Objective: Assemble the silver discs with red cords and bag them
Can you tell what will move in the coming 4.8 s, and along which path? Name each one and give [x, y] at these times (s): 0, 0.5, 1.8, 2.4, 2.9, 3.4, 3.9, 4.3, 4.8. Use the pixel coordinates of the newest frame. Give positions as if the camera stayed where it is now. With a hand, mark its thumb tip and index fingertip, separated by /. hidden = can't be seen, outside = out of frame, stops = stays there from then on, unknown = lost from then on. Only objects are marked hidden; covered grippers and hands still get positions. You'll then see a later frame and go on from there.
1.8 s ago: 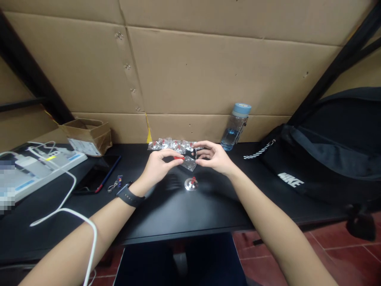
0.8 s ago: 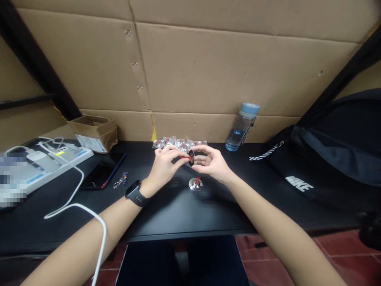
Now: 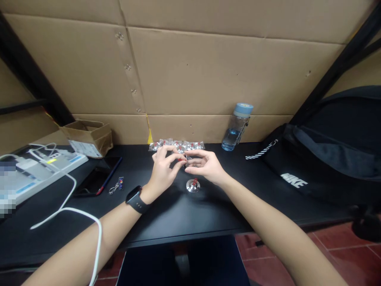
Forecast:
silver disc with red cord: [187, 160] [187, 159] [190, 164] [197, 173] [204, 170] [199, 159] [191, 158] stops
silver disc with red cord: [193, 186] [193, 186] [193, 186] [193, 186] [192, 182] [192, 164] [188, 158] stops
short red cord: [182, 160] [184, 158] [184, 166] [200, 172] [207, 168] [202, 159] [195, 156] [192, 158] [191, 160]
left hand: [183, 160]/[184, 159] [183, 159]/[183, 159] [190, 172]/[190, 158] [188, 174]/[191, 167] [194, 179]/[193, 181] [188, 164]/[186, 165] [185, 160]/[182, 160] [184, 159]/[181, 159] [187, 162]/[184, 164]
right hand: [188, 172]/[185, 153] [187, 170]/[189, 157] [191, 166]/[192, 169] [202, 171]/[205, 173] [209, 168]/[212, 170] [205, 157]/[206, 160] [195, 153]/[197, 158] [193, 156]/[191, 154] [194, 163]/[189, 148]

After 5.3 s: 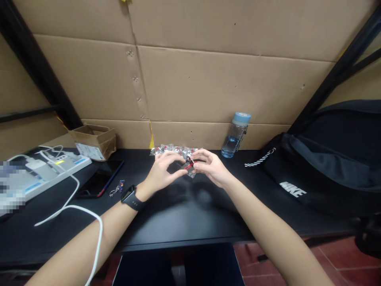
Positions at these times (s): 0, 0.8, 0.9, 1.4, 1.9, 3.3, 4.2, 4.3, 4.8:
silver disc with red cord: [190, 163] [204, 168] [205, 170] [202, 173] [196, 173] [189, 171] stops
silver disc with red cord: [188, 166] [201, 171] [202, 173] [200, 175] [194, 175] [189, 172] [188, 170] stops
short red cord: [190, 168] [205, 167] [206, 168] [203, 173] [198, 173] hidden hidden hidden hidden
left hand: [185, 169]/[185, 162] [187, 187]/[193, 181] [188, 188]/[194, 183] [191, 189]/[197, 181] [191, 190]/[197, 182] [186, 173]/[183, 174] [183, 168]/[185, 163] [180, 170]/[188, 167] [184, 170]/[181, 175]
right hand: [195, 166]/[195, 155] [202, 174]/[201, 169] [204, 177]/[202, 173] [200, 179]/[198, 176] [200, 178]/[195, 175] [194, 173]/[193, 171] [194, 170]/[191, 163] [196, 172]/[188, 168] [191, 168]/[190, 166]

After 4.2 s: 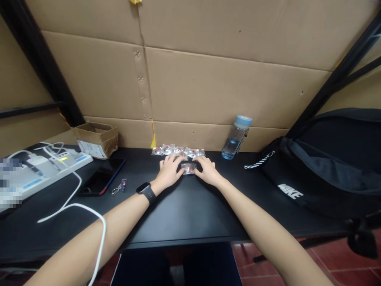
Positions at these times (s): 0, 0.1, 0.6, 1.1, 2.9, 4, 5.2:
silver disc with red cord: [189, 169] [189, 170] [189, 169] [196, 152] [199, 153] stops
silver disc with red cord: [189, 170] [189, 171] [189, 169] [196, 152] [199, 154] stops
small clear plastic bag: [189, 169] [189, 170] [189, 169] [196, 152] [199, 153] stops
left hand: [184, 168]/[186, 163] [182, 170]/[189, 167] [186, 170]/[182, 175] [183, 172]/[179, 175] [174, 167]/[174, 166] [163, 170]/[161, 160] [164, 166]/[162, 159]
right hand: [195, 170]/[192, 163] [197, 173]/[189, 168] [192, 168]/[191, 166] [191, 153]/[191, 147] outside [207, 170]/[208, 162] [212, 172]/[210, 166]

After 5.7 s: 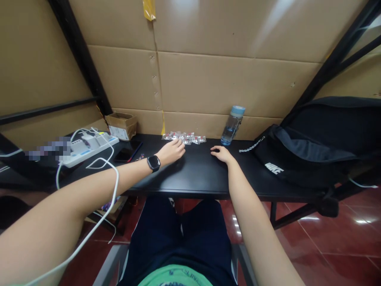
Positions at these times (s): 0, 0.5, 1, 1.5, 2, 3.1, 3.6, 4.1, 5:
left hand: [182, 152]/[182, 151] [180, 152]/[183, 151] [187, 140]/[187, 134] [191, 133]/[191, 133] [187, 139]/[190, 140] [182, 135]/[181, 138] [182, 133]/[183, 135] [179, 132]/[180, 132] [177, 132]/[179, 131]
right hand: [212, 153]/[210, 150] [212, 153]/[211, 150] [211, 154]/[210, 150] [211, 154]/[210, 150] [194, 142]/[193, 136] [190, 145]/[188, 145] [189, 142]/[189, 140] stops

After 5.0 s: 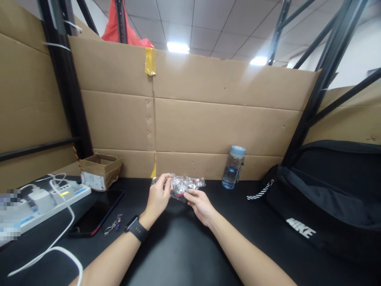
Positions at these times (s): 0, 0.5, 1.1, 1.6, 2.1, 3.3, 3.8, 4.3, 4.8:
small clear plastic bag: [178, 188] [147, 182] [134, 183] [124, 185] stops
silver disc with red cord: [180, 191] [183, 195] [181, 201] [182, 205] [183, 211] [184, 216] stops
left hand: [171, 180]/[173, 178] [140, 172]/[142, 173] [154, 183]/[156, 181] [180, 205]/[182, 198] [180, 213]/[182, 209] [176, 201]/[178, 190] [176, 200]/[178, 190] [180, 203]/[181, 188] [185, 196]/[188, 193]
right hand: [184, 194]/[184, 193] [188, 194]/[189, 196] [184, 199]/[189, 199] [185, 197]/[189, 197] [184, 210]/[184, 209] [189, 199]/[185, 190] [189, 195]/[186, 191] [184, 200]/[180, 192] [186, 192]/[187, 186]

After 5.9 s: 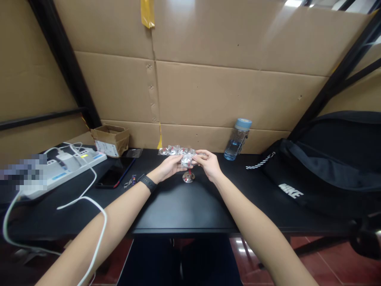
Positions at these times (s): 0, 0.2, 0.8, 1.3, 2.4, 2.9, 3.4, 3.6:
small clear plastic bag: [186, 160] [187, 160] [186, 163] [187, 160] [157, 156] [135, 152] [140, 154] [141, 153]
left hand: [184, 155]/[190, 158] [183, 155]/[189, 157] [185, 158]/[188, 159] [183, 153]/[186, 151] [149, 145]/[152, 141] [132, 150]/[132, 147] [145, 160]/[144, 154] [142, 157]/[141, 156]
right hand: [194, 157]/[195, 153] [195, 156]/[196, 152] [190, 163]/[192, 158] [194, 159]/[194, 159] [193, 166]/[191, 162] [192, 166]/[190, 163] stops

